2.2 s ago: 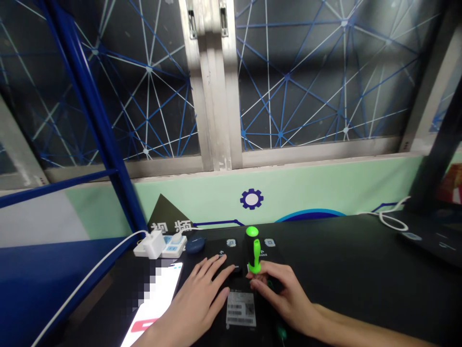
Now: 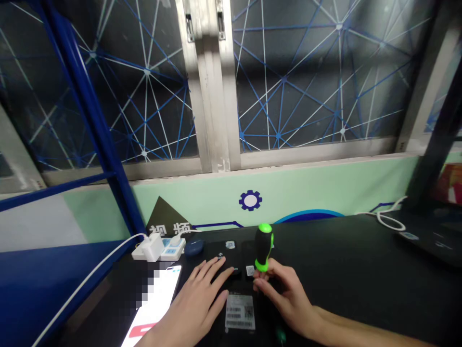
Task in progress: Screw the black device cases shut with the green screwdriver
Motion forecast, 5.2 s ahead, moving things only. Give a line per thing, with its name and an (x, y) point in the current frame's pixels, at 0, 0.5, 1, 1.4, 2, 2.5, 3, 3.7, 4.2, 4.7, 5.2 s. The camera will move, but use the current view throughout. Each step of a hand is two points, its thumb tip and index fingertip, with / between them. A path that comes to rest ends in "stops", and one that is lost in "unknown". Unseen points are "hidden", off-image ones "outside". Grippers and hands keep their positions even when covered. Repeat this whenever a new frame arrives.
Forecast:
bright green and black screwdriver: (263, 255) (259, 233) (276, 244) (290, 258) (292, 279) (288, 279) (287, 279) (286, 270) stops
black square device case: (240, 316) (240, 316) (240, 316) (240, 316) (240, 316) (240, 316) (240, 316) (241, 321) (243, 314) (251, 303) (256, 261)
left hand: (225, 293)/(235, 268) (226, 293)/(235, 268) (225, 294)/(235, 268) (223, 291)/(235, 268) (224, 290)/(233, 265) (223, 290)/(232, 265) (222, 288)/(231, 267) (214, 275)/(218, 263) (212, 276)/(219, 263) (212, 276)/(218, 264) (213, 280)/(217, 263)
right hand: (256, 280)/(256, 284) (267, 250)/(266, 257) (275, 241)/(279, 256) (283, 252)/(302, 264) (289, 260)/(301, 269) (289, 263)/(297, 272) (274, 261)/(283, 270) outside/(245, 290) (255, 337)/(246, 271) (261, 286)/(255, 267) (271, 264)/(264, 257)

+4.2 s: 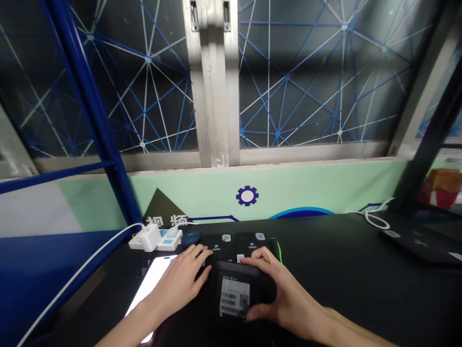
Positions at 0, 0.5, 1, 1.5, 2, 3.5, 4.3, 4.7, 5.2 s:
black square device case: (237, 298) (245, 288) (251, 252) (246, 250) (238, 250) (219, 248) (216, 246) stops
left hand: (208, 266)/(215, 254) (208, 265)/(214, 254) (209, 269)/(213, 254) (211, 269)/(215, 254) (214, 277)/(227, 250) (219, 284)/(225, 252) (210, 268)/(226, 249) (208, 264)/(225, 248) (208, 264)/(223, 246)
right hand: (247, 319)/(241, 260) (255, 273)/(250, 256) (265, 255)/(259, 248) (255, 270)/(246, 256) (276, 263)/(245, 251) (263, 258)/(252, 256) (260, 267)/(250, 251) (258, 266)/(249, 250) (256, 267)/(250, 244)

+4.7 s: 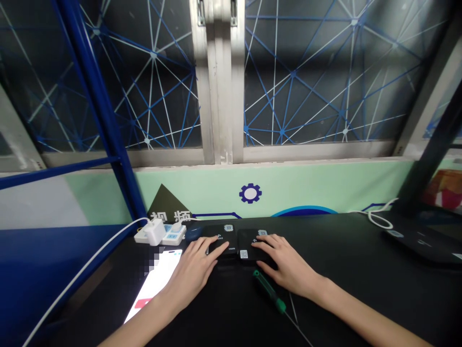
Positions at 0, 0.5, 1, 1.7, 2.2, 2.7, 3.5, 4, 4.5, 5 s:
black square device case: (256, 245) (256, 245) (252, 244) (257, 251) (245, 307) (244, 319) (255, 290) stops
left hand: (212, 258)/(229, 243) (212, 258)/(227, 241) (214, 258)/(222, 240) (212, 255)/(205, 270) (212, 256)/(204, 270) (211, 253)/(202, 266) (212, 260)/(204, 272) (222, 267)/(216, 274) (226, 283)/(229, 264) (223, 279)/(230, 265)
right hand: (262, 261)/(253, 245) (259, 262)/(253, 240) (264, 269)/(248, 228) (271, 280)/(259, 231) outside/(239, 281) outside/(239, 298) (272, 335)/(249, 271) (271, 248)/(266, 232) (271, 253)/(268, 252) (269, 310)/(255, 253)

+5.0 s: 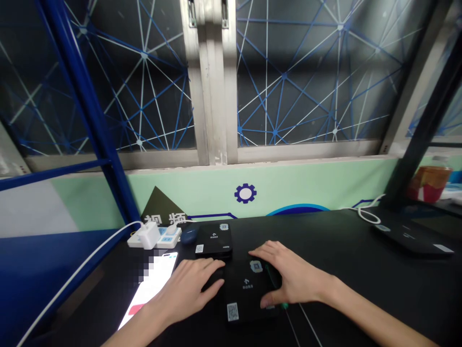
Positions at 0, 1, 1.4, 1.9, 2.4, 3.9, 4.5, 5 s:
bright green and black screwdriver: (275, 257) (275, 257) (275, 257) (275, 257) (275, 257) (275, 257) (278, 273) (275, 247)
black square device case: (249, 288) (247, 288) (246, 288) (246, 287) (244, 285) (237, 300) stops
left hand: (219, 280)/(226, 266) (202, 256)/(216, 241) (198, 255)/(214, 240) (208, 253)/(207, 255) (208, 259)/(198, 273) (219, 272)/(214, 277) (222, 279)/(218, 272) (221, 279)/(220, 272)
right hand: (264, 309)/(250, 253) (263, 318)/(244, 252) (262, 320)/(243, 254) (257, 309)/(247, 255) (262, 288)/(258, 271) (273, 246)/(274, 252) (274, 265)/(282, 261) (273, 242)/(270, 223)

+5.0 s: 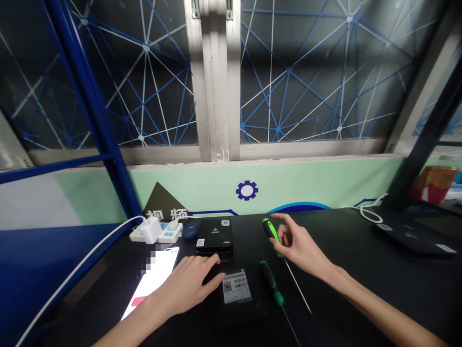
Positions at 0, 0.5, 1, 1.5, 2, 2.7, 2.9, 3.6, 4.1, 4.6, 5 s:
bright green and black screwdriver: (276, 244) (279, 230) (273, 235) (257, 230) (255, 229) (249, 239) (251, 239) (255, 236) (253, 239) (254, 235) (250, 242)
right hand: (274, 239)/(271, 220) (287, 229)/(291, 208) (281, 236)/(282, 213) (258, 237)/(251, 230) (249, 251)/(243, 253) (245, 262)/(250, 265) (246, 261)/(251, 265) (250, 258)/(251, 266) (246, 261)/(248, 266) (247, 259)/(252, 262) (248, 262)/(249, 266)

